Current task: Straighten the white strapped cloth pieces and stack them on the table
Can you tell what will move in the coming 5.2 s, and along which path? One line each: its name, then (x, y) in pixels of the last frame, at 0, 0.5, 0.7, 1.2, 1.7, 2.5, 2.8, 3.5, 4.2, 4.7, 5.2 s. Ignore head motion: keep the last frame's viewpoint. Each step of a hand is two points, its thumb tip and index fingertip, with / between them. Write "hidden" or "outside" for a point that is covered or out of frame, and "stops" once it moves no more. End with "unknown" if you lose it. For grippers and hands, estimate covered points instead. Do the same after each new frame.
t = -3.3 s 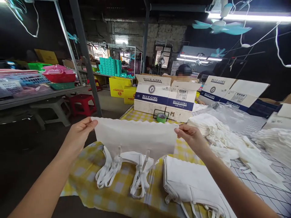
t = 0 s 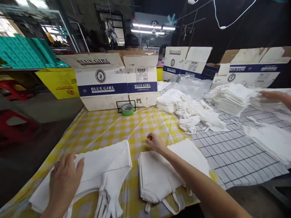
white strapped cloth piece: (166, 170) (166, 170) (175, 163) (177, 163) (176, 164) (177, 165) (180, 160) (172, 160) (176, 157) (176, 154) (174, 156)
left hand: (84, 159)/(80, 153) (148, 162)/(143, 168) (149, 162)/(144, 169) (151, 156)/(146, 155) (151, 154)/(148, 156) (145, 151)/(141, 147) (171, 159)/(169, 150) (186, 153)/(186, 160) (195, 151)/(192, 154) (192, 151)/(192, 154) (192, 154)/(191, 154)
right hand: (147, 140)/(147, 139) (193, 143)/(192, 142) (195, 143)/(194, 142) (198, 142)/(195, 142) (193, 141)/(192, 144) (198, 141)/(196, 138) (202, 161)/(198, 156) (195, 149)/(197, 154) (193, 146)/(198, 152) (193, 146)/(197, 152) (196, 153)/(196, 154)

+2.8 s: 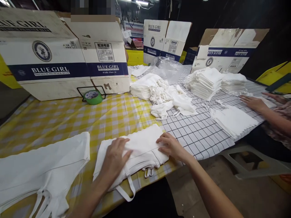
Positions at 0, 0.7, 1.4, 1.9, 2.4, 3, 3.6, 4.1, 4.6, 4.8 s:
white strapped cloth piece: (135, 150) (128, 149) (134, 146) (134, 143) (131, 145) (130, 142) (137, 141) (130, 150) (129, 151) (128, 150)
left hand: (130, 149)/(129, 140) (147, 141)/(146, 148) (156, 138)/(154, 142) (153, 138)/(152, 142) (154, 141)/(152, 142) (151, 144)/(152, 142) (134, 138)/(132, 135) (105, 148)/(101, 149) (101, 146)/(102, 148) (102, 146)/(101, 145)
right hand: (161, 147)/(157, 143) (157, 136)/(158, 141) (156, 134)/(160, 139) (156, 133)/(159, 138) (159, 140)/(158, 141) (166, 140)/(161, 142) (170, 134)/(166, 134) (158, 128)/(158, 128) (157, 129)/(157, 128) (156, 129)/(157, 127)

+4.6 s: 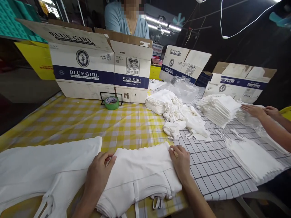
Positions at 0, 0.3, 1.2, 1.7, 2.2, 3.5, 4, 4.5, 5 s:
white strapped cloth piece: (142, 168) (141, 167) (142, 166) (164, 184) (205, 138) (199, 147) stops
white strapped cloth piece: hidden hidden hidden hidden (160, 166) (160, 166) (141, 173) (140, 172) (141, 171)
left hand: (115, 156)/(114, 158) (117, 156)/(115, 155) (114, 157)/(116, 149) unknown
right hand: (171, 150)/(170, 148) (170, 149)/(170, 146) (173, 149)/(174, 150) (247, 165)/(245, 164) (245, 149)/(241, 147) (198, 157)/(195, 152) (174, 156)/(173, 153) (168, 151)/(168, 153) (171, 149)/(171, 154)

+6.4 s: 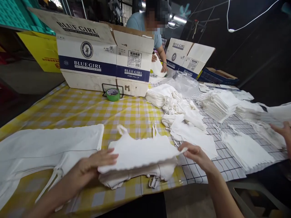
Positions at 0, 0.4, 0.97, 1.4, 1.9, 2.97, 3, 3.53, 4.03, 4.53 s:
white strapped cloth piece: (142, 153) (142, 166) (145, 166) (148, 185) (141, 157) (138, 157) (137, 157) (85, 182) (11, 168) outside
left hand: (102, 167)/(114, 161) (103, 193)/(116, 188) (106, 189)/(114, 187) (87, 187)/(94, 184) (115, 142)/(114, 144) (111, 141)/(111, 145) (111, 141)/(111, 145) outside/(17, 177) outside outside
right hand: (185, 152)/(182, 153) (181, 171)/(179, 174) (181, 172)/(180, 176) (204, 173)/(199, 171) (168, 140)/(170, 143) (164, 142)/(166, 145) (164, 142)/(166, 145) (164, 148)/(167, 151) (74, 138)/(85, 140) (74, 127)/(86, 130)

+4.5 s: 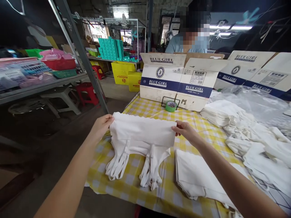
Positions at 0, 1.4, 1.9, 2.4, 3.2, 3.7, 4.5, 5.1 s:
white strapped cloth piece: (142, 131) (140, 138) (143, 136) stops
white strapped cloth piece: (202, 176) (202, 176) (202, 176) (202, 176) (209, 171) stops
left hand: (116, 119)/(116, 120) (118, 123)/(117, 127) (123, 123)/(121, 124) (138, 127)/(134, 121) (187, 157)/(181, 156) (184, 154)/(179, 151) (187, 152)/(183, 155) (185, 150)/(181, 155)
right hand: (172, 127)/(176, 131) (165, 137)/(169, 139) (167, 133)/(167, 136) (190, 138)/(190, 136) (251, 170)/(248, 168) (259, 171)/(254, 170) (252, 168)/(249, 171) (257, 169)/(253, 172)

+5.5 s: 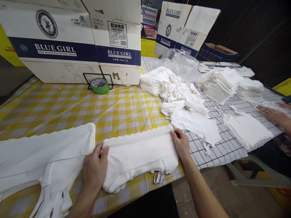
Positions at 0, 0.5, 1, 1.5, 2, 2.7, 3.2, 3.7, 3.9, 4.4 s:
white strapped cloth piece: (140, 151) (140, 156) (142, 144) (138, 168) (142, 175) (141, 180) outside outside (1, 176) (21, 165)
left hand: (107, 147)/(106, 152) (98, 152)/(99, 152) (68, 107)/(80, 99) (91, 175)/(102, 162) (98, 207)/(110, 196) (91, 212)/(102, 210) unknown
right hand: (173, 131)/(172, 133) (183, 132)/(182, 133) (205, 98)/(203, 100) (187, 141)/(186, 141) (186, 170)/(184, 170) (192, 168)/(189, 167) (166, 193)/(164, 188) (70, 143)/(75, 145) (83, 138)/(85, 140) (90, 133)/(91, 136)

